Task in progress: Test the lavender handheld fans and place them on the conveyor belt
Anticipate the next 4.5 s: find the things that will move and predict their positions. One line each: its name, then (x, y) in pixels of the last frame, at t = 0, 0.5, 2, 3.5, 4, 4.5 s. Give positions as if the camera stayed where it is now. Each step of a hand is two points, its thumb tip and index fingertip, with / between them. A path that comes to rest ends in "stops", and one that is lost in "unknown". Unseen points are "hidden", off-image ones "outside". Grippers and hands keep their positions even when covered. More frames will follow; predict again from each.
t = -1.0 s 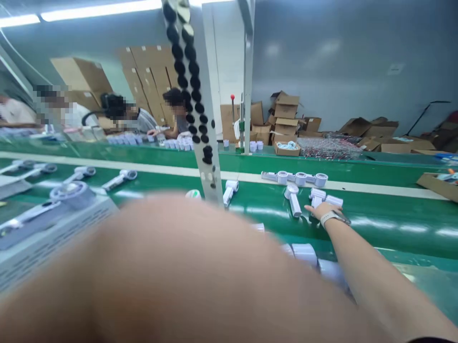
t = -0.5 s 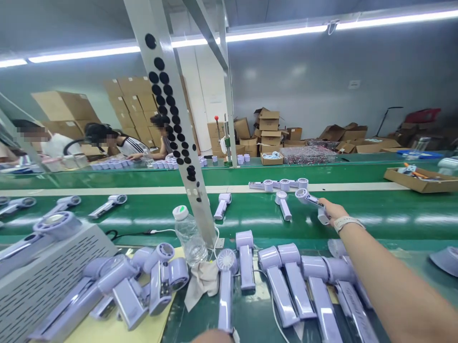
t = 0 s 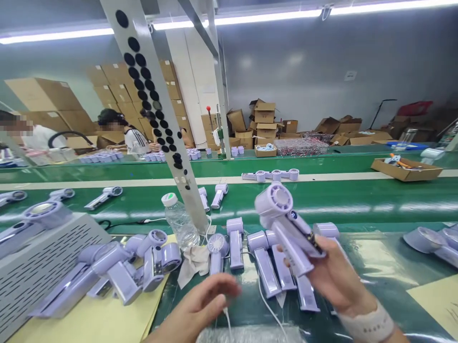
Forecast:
lavender handheld fan: (285, 227) (229, 305) (193, 283) hidden hidden (216, 285)
lavender handheld fan: (301, 229) (240, 269) (215, 258) hidden hidden (243, 264)
lavender handheld fan: (269, 194) (269, 194) (269, 194) (269, 194) (288, 191) (378, 249)
lavender handheld fan: (219, 194) (219, 194) (219, 194) (219, 194) (271, 195) (355, 251)
white charging cable: (270, 313) hidden outside outside stops
left hand: (226, 303)/(238, 274) (215, 304)/(227, 291) (149, 276)/(194, 277) unknown
right hand: (308, 232)/(285, 233) (238, 316)/(228, 286) (227, 315)/outside (256, 199)/(259, 193) (292, 201)/(301, 203) (358, 271)/(364, 253)

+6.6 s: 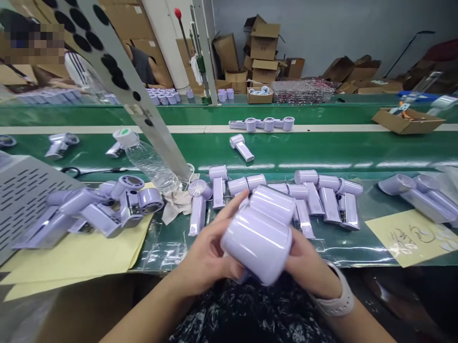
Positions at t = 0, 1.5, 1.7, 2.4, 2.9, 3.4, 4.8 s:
lavender handheld fan: (255, 248) (266, 231) (262, 230) (264, 230) (266, 242) (261, 233) (289, 230)
lavender handheld fan: (270, 210) (220, 224) (219, 217) (221, 220) (230, 234) (225, 234) (248, 230)
left hand: (242, 265)/(242, 224) (229, 233)/(235, 221) (230, 227)/(232, 219) (234, 226)/(230, 214) (224, 230)/(231, 216) (224, 227)/(244, 228) (246, 236)/(249, 210)
right hand: (261, 270)/(250, 226) (266, 237)/(257, 239) (261, 234)/(252, 235) (268, 229)/(256, 234) (278, 229)/(264, 233) (268, 229)/(261, 216) (298, 215)/(289, 200)

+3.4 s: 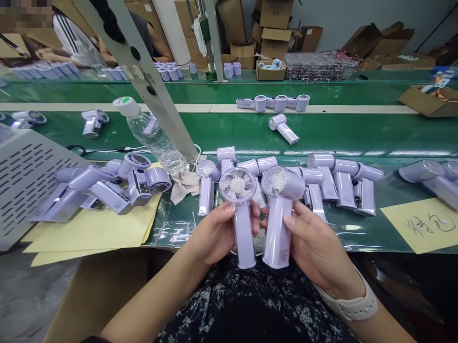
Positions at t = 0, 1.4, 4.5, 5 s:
lavender handheld fan: (280, 213) (308, 211) (427, 174) outside
lavender handheld fan: (240, 212) (266, 210) (395, 173) (436, 173)
lavender handheld fan: (283, 128) (283, 128) (283, 128) (359, 94)
left hand: (238, 206)/(257, 208) (264, 215)/(262, 190) unknown
right hand: (284, 210)/(274, 197) (316, 197)/(305, 182) (402, 180)/(414, 165) (331, 128)/(333, 126)

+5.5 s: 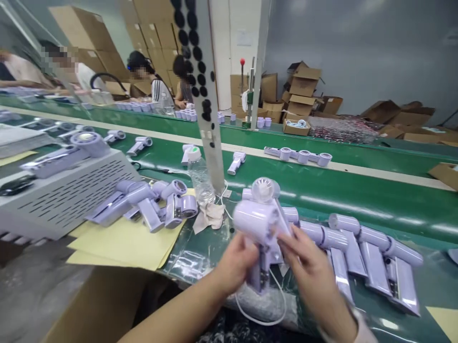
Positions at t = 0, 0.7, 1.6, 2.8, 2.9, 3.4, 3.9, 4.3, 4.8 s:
lavender handheld fan: (255, 238) (255, 268) hidden (205, 229) (204, 231) (210, 244) (211, 240) (285, 236) (295, 251)
lavender handheld fan: (272, 205) (237, 237) hidden (221, 223) (217, 225) (217, 228) (218, 219) (210, 232) (247, 249)
white charging cable: (265, 323) (265, 323) (265, 323) (250, 311) (253, 321) (251, 338) (251, 320) (260, 325) (260, 325)
left hand: (256, 243)/(268, 221) (241, 273)/(235, 262) unknown
right hand: (284, 247)/(274, 232) (256, 239)/(244, 234) (240, 158)/(248, 149) (235, 282)/(235, 303) (236, 275)/(235, 298) (233, 269)/(234, 297) (237, 240)/(231, 231) (270, 257)/(267, 241) (287, 275)/(280, 257)

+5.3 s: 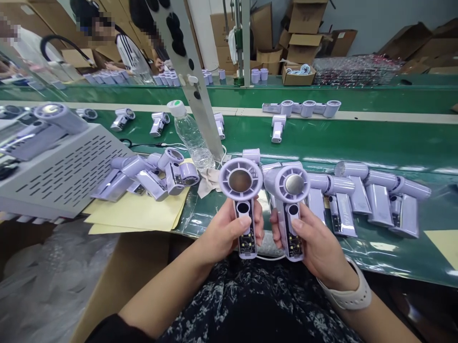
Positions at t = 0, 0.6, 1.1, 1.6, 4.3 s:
lavender handheld fan: (291, 208) (299, 207) (296, 209) (302, 208) hidden
lavender handheld fan: (243, 205) (249, 199) (255, 204) (263, 206) (194, 207)
left hand: (253, 213)/(257, 203) (257, 211)/(259, 202) (249, 190)/(251, 195) (269, 213)/(268, 198) (144, 145)/(200, 139)
right hand: (289, 213)/(276, 213) (293, 213)/(281, 209) (308, 199)/(283, 203) (316, 199)/(297, 201) unknown

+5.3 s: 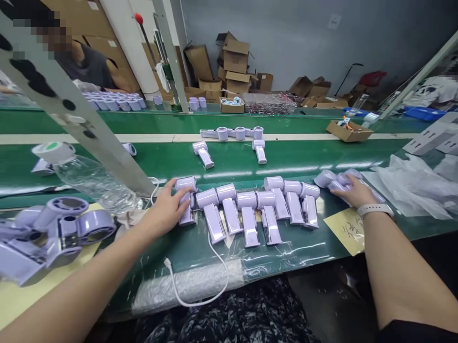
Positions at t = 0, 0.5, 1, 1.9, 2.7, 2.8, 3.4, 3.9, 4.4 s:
lavender handheld fan: (325, 198) (357, 185) hidden hidden hidden hidden hidden hidden hidden
lavender handheld fan: (186, 199) (177, 204) (133, 224) stops
lavender handheld fan: (259, 151) (259, 150) (204, 149) (98, 233) (103, 242) (100, 243) (129, 246) (117, 269) (125, 257)
lavender handheld fan: (203, 153) (203, 153) (189, 156) outside outside outside outside outside (157, 238)
white charging cable: (200, 304) (200, 304) (200, 304) (203, 312) (201, 305) (202, 309) (203, 334) outside (197, 329)
left hand: (188, 197)/(192, 190) (174, 224)/(179, 202) (97, 281)/(123, 264) outside/(96, 246) outside/(90, 265) outside/(94, 270) outside/(104, 282) (35, 336)/(100, 296) (70, 154)/(76, 138)

